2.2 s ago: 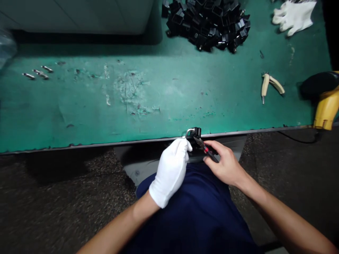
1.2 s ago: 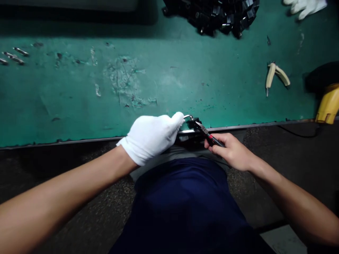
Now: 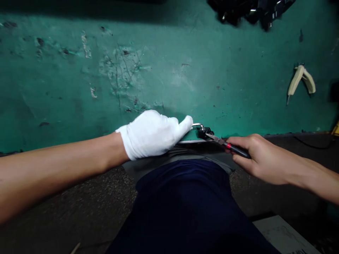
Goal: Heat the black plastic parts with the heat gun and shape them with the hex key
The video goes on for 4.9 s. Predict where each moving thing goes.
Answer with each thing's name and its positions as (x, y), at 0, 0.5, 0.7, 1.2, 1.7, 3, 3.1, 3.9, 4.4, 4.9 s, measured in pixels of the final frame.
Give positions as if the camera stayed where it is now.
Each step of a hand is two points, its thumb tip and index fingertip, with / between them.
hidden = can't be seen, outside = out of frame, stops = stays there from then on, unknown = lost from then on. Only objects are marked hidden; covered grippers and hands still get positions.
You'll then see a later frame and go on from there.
silver hex key: (194, 125) (195, 124) (195, 123) (195, 121) (197, 115) (196, 134) (196, 135) (198, 122) (196, 131) (193, 133)
red and black pliers: (228, 145) (229, 140) (228, 138) (229, 131) (232, 126) (215, 156) (219, 155) (224, 138) (219, 155) (215, 156)
black plastic part: (205, 133) (206, 131) (205, 130) (206, 126) (208, 118) (209, 131) (207, 131) (204, 128) (211, 130) (206, 131)
left hand: (173, 132)/(187, 122) (179, 133)/(185, 124) (178, 134)/(184, 124) (178, 133)/(182, 123) (190, 127)/(186, 118) (194, 148)/(197, 139) (195, 148)/(196, 140) (197, 133)/(188, 133) (192, 145)/(196, 135) (190, 148)/(195, 141)
right hand: (232, 157)/(229, 159) (233, 150)/(229, 148) (234, 149)/(230, 146) (239, 143)/(236, 138) (240, 140)/(236, 135) (213, 173)/(207, 171) (217, 170)/(213, 169) (234, 150)/(231, 149) (214, 179)/(206, 174) (212, 173)/(206, 172)

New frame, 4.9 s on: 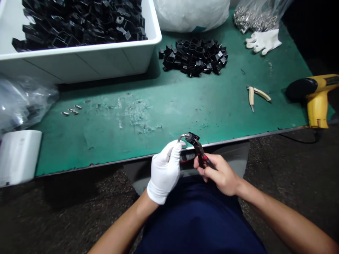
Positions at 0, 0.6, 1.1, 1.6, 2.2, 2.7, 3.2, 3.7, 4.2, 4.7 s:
silver hex key: (180, 138) (187, 142) (182, 140) (182, 134) (183, 139) (175, 128) (168, 117) (175, 139) (174, 135) (174, 134)
red and black pliers: (202, 156) (214, 155) (203, 156) (200, 152) (210, 149) (202, 148) (224, 114) (215, 123) (217, 134) (213, 138)
black plastic part: (192, 138) (197, 146) (195, 140) (194, 134) (193, 141) (185, 130) (219, 94) (206, 107) (205, 117) (200, 125)
left hand: (178, 148)/(184, 144) (185, 147)/(184, 159) (179, 149)/(187, 150) (181, 145)/(189, 149) (180, 146)/(180, 155) (190, 129)/(191, 139) (168, 125)/(173, 132) (180, 143)/(174, 146) (174, 141)/(169, 148) (172, 140)/(168, 147)
right hand: (203, 170)/(198, 170) (222, 163)/(214, 160) (199, 167)/(196, 168) (196, 159)/(194, 163) (217, 156)/(213, 153) (204, 154)/(200, 155) (218, 128)/(213, 126) (214, 135)/(210, 133) (212, 143)/(209, 141) (213, 146)/(209, 139)

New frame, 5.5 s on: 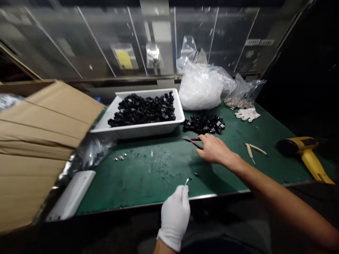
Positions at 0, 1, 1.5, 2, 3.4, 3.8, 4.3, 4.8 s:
silver hex key: (186, 182) (188, 185) (195, 183) (205, 179) (200, 172) (204, 171) stops
red and black pliers: (194, 141) (209, 166) (220, 167) (227, 167) (227, 179) (225, 182) (222, 180) (219, 179)
small metal insert: (197, 174) (197, 174) (197, 174) (197, 174) (197, 174) (210, 171) stops
left hand: (185, 189)/(188, 195) (187, 192)/(193, 201) (195, 190)/(200, 199) (205, 187)/(211, 194) (202, 179)/(207, 184) stops
right hand: (199, 148)/(199, 141) (216, 164)/(215, 160) (229, 171)/(230, 165) (234, 174)/(233, 167) (230, 186)/(236, 182) (223, 186)/(231, 198) (222, 185)/(228, 195) (219, 184)/(228, 194)

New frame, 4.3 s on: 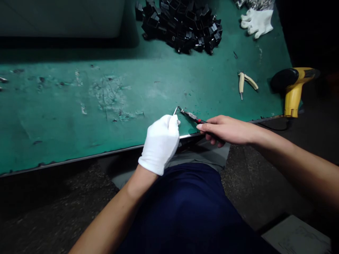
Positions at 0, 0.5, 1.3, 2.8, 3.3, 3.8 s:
silver hex key: (175, 111) (176, 111) (145, 104) stops
red and black pliers: (199, 121) (195, 120) (190, 107) (111, 86) (113, 89) (114, 92)
small metal insert: (182, 111) (181, 107) (214, 77) (115, 55) (116, 58) (116, 62)
yellow heat gun: (297, 78) (297, 78) (297, 78) hidden (222, 107) (219, 112)
left hand: (174, 119)/(179, 126) (174, 120)/(177, 126) (194, 126)/(184, 96) (117, 93)/(123, 100) unknown
right hand: (197, 127)/(202, 137) (195, 126)/(203, 136) (200, 108)/(183, 100) unknown

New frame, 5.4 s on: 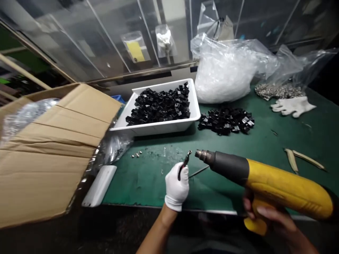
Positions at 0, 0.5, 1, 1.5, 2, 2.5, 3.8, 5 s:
yellow heat gun: (262, 179) (265, 177) (265, 177) (265, 178) (264, 177) (264, 178) (264, 177) (244, 169)
right hand: (257, 204)/(248, 198) (262, 207)/(249, 194) (262, 207)/(249, 195) (262, 207)/(249, 192) (262, 207)/(249, 193) (262, 206)/(249, 192) (263, 207)/(249, 191) (258, 194)/(243, 197)

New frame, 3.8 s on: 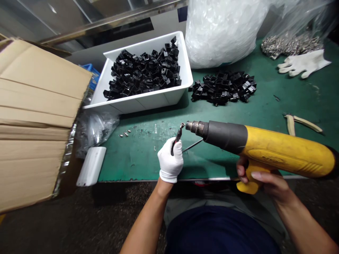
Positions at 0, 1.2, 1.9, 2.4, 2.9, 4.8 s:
red and black pliers: (177, 138) hidden hidden (206, 178) (204, 176) hidden
small metal insert: (183, 125) hidden hidden (202, 159) (201, 160) hidden
yellow heat gun: (261, 145) (241, 139) outside outside outside outside
cream-handled cutters: (297, 122) (297, 122) (297, 122) (297, 122) (295, 123) (210, 163)
right hand: (255, 173)/(242, 159) (251, 161)/(235, 165) outside outside (288, 129)/(301, 123) (212, 165)/(217, 172)

